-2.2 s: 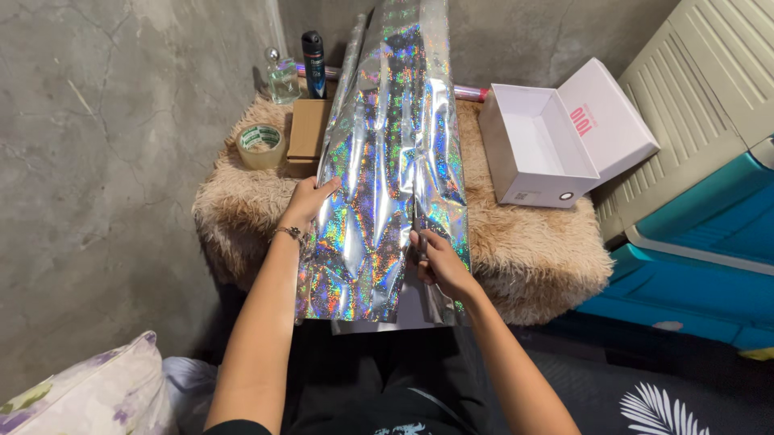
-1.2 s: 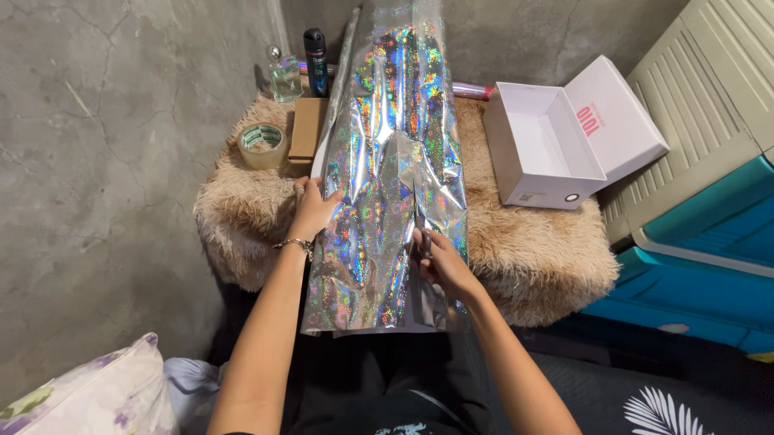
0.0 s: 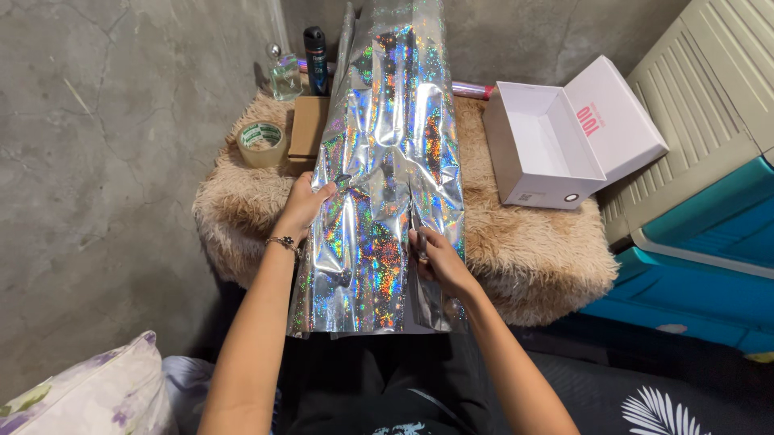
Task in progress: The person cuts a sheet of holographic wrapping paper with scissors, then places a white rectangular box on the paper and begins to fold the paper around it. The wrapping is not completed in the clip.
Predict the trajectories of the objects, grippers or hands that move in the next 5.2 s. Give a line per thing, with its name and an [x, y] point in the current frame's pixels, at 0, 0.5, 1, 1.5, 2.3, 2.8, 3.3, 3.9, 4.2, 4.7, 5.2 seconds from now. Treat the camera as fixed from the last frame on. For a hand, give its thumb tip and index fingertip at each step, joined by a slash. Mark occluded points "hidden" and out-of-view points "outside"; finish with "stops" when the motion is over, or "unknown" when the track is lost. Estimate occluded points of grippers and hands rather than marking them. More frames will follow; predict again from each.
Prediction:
scissors: [417, 228] [417, 225] [418, 213] [416, 202] [415, 187] [417, 180] [417, 178] [416, 170] [418, 172] [422, 177] [419, 171]
left hand: [334, 184]/[329, 181] [333, 187]/[327, 182] [335, 188]/[328, 181] [335, 189]/[328, 182] [336, 190]/[329, 183] [336, 192]/[329, 183] [336, 190]/[329, 180] [334, 192]/[327, 184] [336, 197]/[323, 180] [336, 150]/[337, 159] [340, 152]/[334, 138]
right hand: [411, 231]/[415, 247] [411, 225]/[413, 239] [412, 212]/[414, 228] [411, 201]/[407, 216] [410, 186]/[409, 207] [412, 183]/[406, 198] [411, 179]/[408, 193] [410, 171]/[409, 188] [411, 174]/[409, 189] [413, 179]/[414, 192] [413, 171]/[412, 185]

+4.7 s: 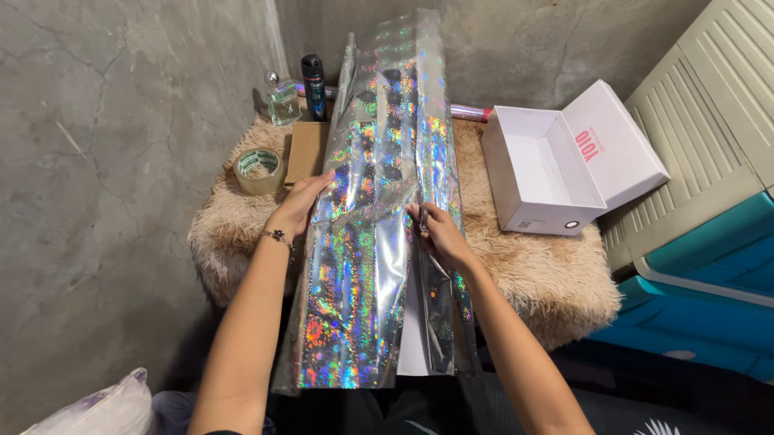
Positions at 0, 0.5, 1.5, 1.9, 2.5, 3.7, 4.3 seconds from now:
scissors: [421, 207] [418, 201] [418, 188] [419, 187] [419, 178] [418, 159] [421, 151]
left hand: [334, 177]/[336, 184] [339, 179]/[333, 164] [339, 182]/[332, 164] [339, 183]/[333, 165] [340, 186]/[333, 168] stops
right hand: [413, 209]/[414, 221] [412, 200]/[411, 214] [412, 189]/[409, 206] [412, 188]/[409, 206] [412, 179]/[412, 195] [413, 159]/[412, 176] [414, 154]/[415, 170]

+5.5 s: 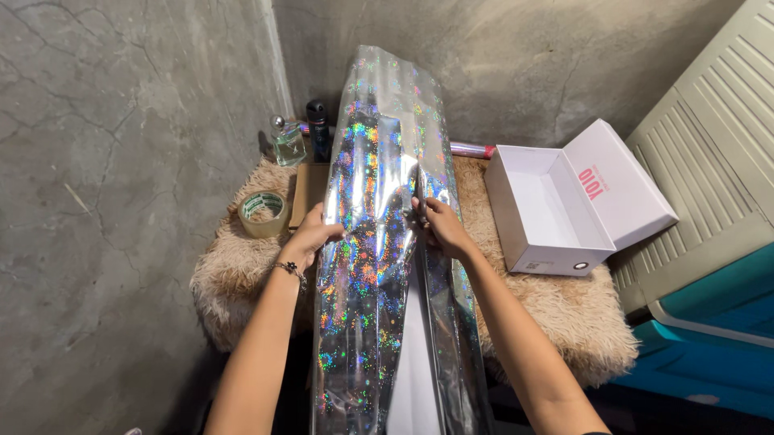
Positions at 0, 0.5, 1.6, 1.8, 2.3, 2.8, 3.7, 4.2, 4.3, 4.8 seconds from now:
scissors: [421, 196] [431, 206] [430, 200] [432, 200] [429, 204] [431, 188] [427, 183] [431, 177] [433, 179] [432, 190]
left hand: [344, 229]/[338, 205] [354, 209]/[349, 202] [351, 223]/[349, 215] [351, 223]/[348, 214] [349, 225]/[345, 219] [349, 225]/[345, 218] [349, 226]/[345, 219] [347, 226]/[344, 218] [347, 225]/[344, 214] [355, 185]/[346, 190]
right hand: [414, 200]/[416, 214] [426, 208]/[424, 219] [426, 199]/[425, 217] [427, 199]/[425, 215] [424, 204]/[427, 219] [428, 189]/[427, 208] [424, 185]/[425, 203] [428, 181]/[429, 196] [429, 183]/[430, 198] [427, 193]/[429, 204]

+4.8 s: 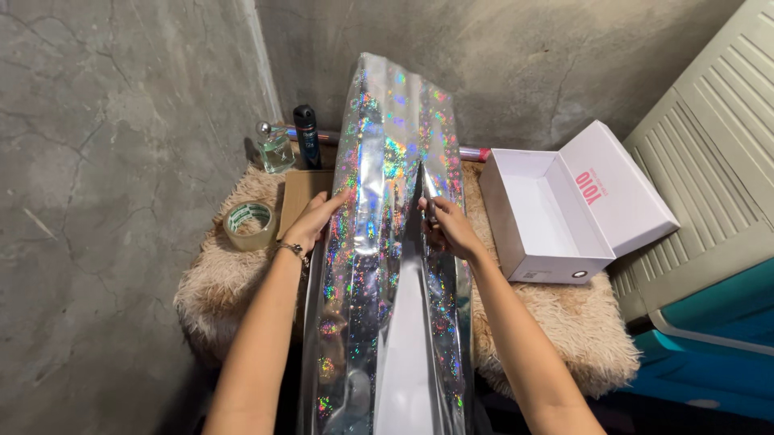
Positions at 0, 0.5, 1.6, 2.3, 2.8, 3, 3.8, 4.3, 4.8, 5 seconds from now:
scissors: [428, 198] [430, 197] [429, 180] [429, 168] [432, 162] [432, 159] [433, 164] [431, 167] [426, 163] [425, 158]
holographic wrapping paper piece: [373, 248] [376, 244] [371, 240] [370, 238] [371, 236] [372, 237] [371, 231] [367, 226] stops
left hand: [349, 194]/[340, 198] [350, 193]/[346, 189] [349, 196]/[348, 192] [349, 198]/[348, 193] [350, 200]/[349, 197] [351, 201]/[349, 197] [353, 164]/[345, 181] [353, 163]/[348, 157] stops
right hand: [423, 201]/[426, 212] [424, 196]/[423, 208] [424, 177]/[422, 196] [426, 169]/[422, 189] [427, 163]/[423, 182] [428, 157]/[422, 179] [430, 165]/[426, 182] [426, 163]/[421, 182] [422, 161]/[418, 179] [422, 155]/[417, 175]

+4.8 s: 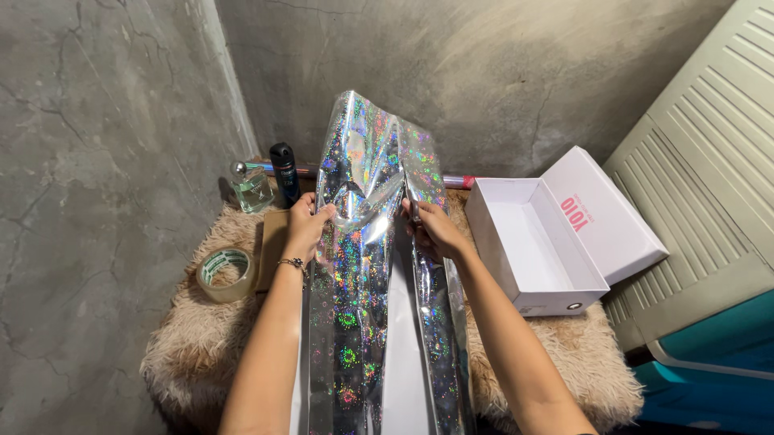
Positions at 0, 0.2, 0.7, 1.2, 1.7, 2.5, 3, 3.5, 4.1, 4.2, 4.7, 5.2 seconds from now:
scissors: [411, 202] [410, 197] [411, 192] [411, 186] [410, 175] [409, 158] [409, 154] [407, 149] [405, 144] [405, 144] [416, 163] [425, 227]
holographic wrapping paper piece: [354, 268] [357, 266] [359, 264] [361, 263] [360, 263] [360, 258] [360, 258] [357, 257] [356, 258] [356, 258] [356, 263] [377, 266]
left hand: [334, 206]/[327, 201] [334, 206]/[328, 202] [336, 206]/[330, 202] [338, 206]/[331, 202] [339, 208]/[332, 205] [337, 210]/[330, 206] [337, 212]/[331, 207] [334, 212]/[328, 206] [334, 214]/[327, 209] [333, 214]/[327, 209] [329, 214]/[323, 208] [351, 204]/[348, 204]
right hand: [407, 201]/[404, 218] [407, 195]/[403, 214] [406, 191]/[403, 208] [406, 185]/[403, 203] [406, 174]/[404, 193] [405, 159]/[403, 180] [405, 151]/[410, 176] [402, 144]/[408, 169] [401, 139]/[413, 162] [400, 140]/[401, 162] [408, 161]/[410, 176] [395, 232]/[397, 243]

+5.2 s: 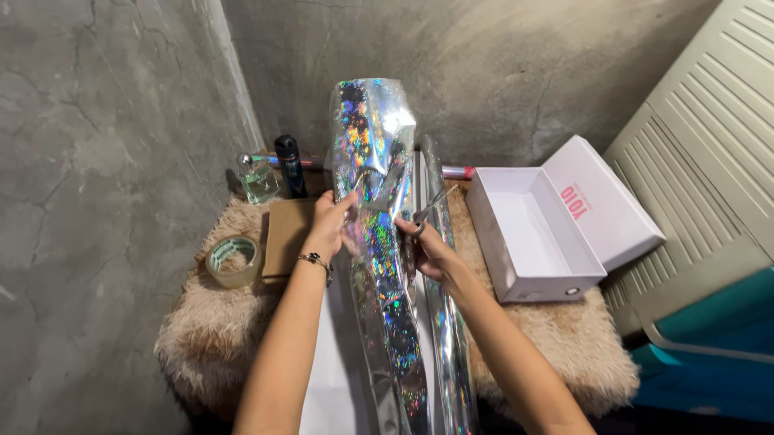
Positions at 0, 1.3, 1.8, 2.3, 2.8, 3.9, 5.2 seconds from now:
scissors: [427, 211] [466, 240] [470, 261] [473, 268] [477, 276] stops
holographic wrapping paper piece: [380, 251] [374, 283] [370, 283] [378, 273] [364, 268] [380, 261] [393, 271]
left hand: [353, 190]/[350, 191] [355, 232]/[343, 222] [350, 233]/[335, 224] [365, 224]/[366, 218] [359, 220]/[361, 229] [372, 210]/[372, 205] [366, 207]/[364, 206]
right hand: [397, 218]/[399, 229] [468, 261]/[471, 265] [475, 272]/[485, 266] [424, 234]/[424, 225] [404, 242]/[394, 240] [371, 260]/[384, 248] [372, 282]/[385, 240]

